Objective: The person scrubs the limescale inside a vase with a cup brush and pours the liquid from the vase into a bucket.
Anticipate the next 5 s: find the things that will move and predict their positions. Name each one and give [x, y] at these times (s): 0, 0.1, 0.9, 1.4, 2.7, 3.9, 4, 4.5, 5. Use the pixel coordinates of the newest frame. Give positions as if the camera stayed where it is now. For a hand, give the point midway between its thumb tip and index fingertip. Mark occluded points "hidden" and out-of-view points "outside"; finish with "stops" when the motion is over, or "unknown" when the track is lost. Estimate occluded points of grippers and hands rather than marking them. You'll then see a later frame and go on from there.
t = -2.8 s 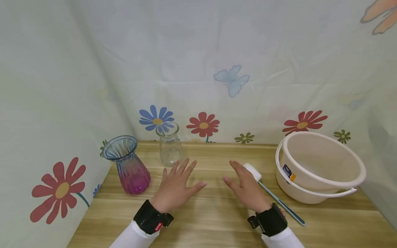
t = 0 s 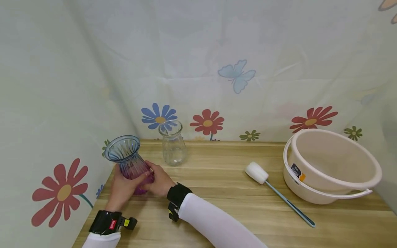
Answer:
blue and purple glass vase: [131, 166] [132, 166] [147, 165] [179, 162] [236, 177] [235, 193] stops
left hand: [140, 164] [141, 164] [157, 164] [187, 161] [242, 176] [240, 192] stops
right hand: [148, 172] [148, 172] [157, 173] [186, 168] [237, 185] [233, 200] stops

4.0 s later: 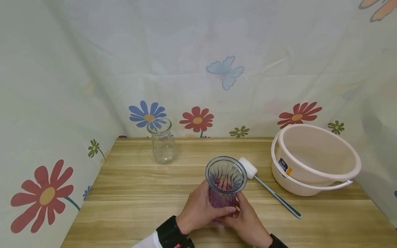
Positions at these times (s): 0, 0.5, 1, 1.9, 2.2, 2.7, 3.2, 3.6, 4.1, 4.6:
right hand: [223, 196] [224, 196] [224, 197] [275, 192] [282, 196] [279, 200] [279, 201] [278, 198] [279, 194] [285, 191]

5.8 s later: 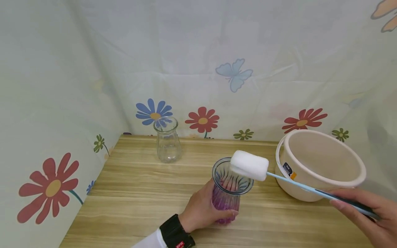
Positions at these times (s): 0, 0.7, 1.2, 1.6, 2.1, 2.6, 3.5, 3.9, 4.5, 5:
sponge cup brush with blue handle: [299, 185] [295, 181] [280, 175] [266, 169] [248, 161] [234, 180] [233, 182] [236, 179] stops
right hand: [331, 192] [322, 179] unknown

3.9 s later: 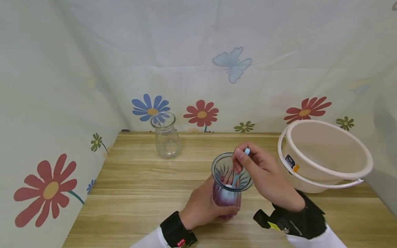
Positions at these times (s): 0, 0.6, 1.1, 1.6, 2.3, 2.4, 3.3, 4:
right hand: [238, 156] [240, 158] [241, 157] [247, 153] [242, 154] [241, 154] [241, 153] [244, 149]

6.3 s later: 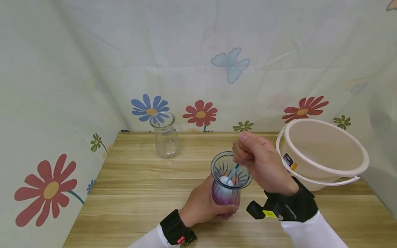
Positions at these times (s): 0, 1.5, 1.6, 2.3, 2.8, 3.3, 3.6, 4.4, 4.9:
right hand: [247, 145] [251, 141] [253, 139] [247, 140] [235, 145] [239, 144] [249, 139] [235, 148] [227, 154]

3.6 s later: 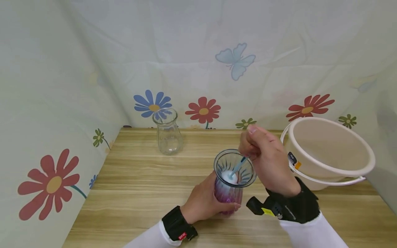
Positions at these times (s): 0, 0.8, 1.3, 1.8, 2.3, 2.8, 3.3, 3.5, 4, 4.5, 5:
sponge cup brush with blue handle: [241, 162] [238, 164] [234, 171] [235, 169] [238, 165] [240, 166] [238, 171] [237, 172] [237, 172] [239, 168] [239, 169]
right hand: [254, 138] [240, 146] [231, 152] [234, 151] [237, 149] [242, 147] [238, 152] [236, 153] [235, 154] [238, 153] [240, 150]

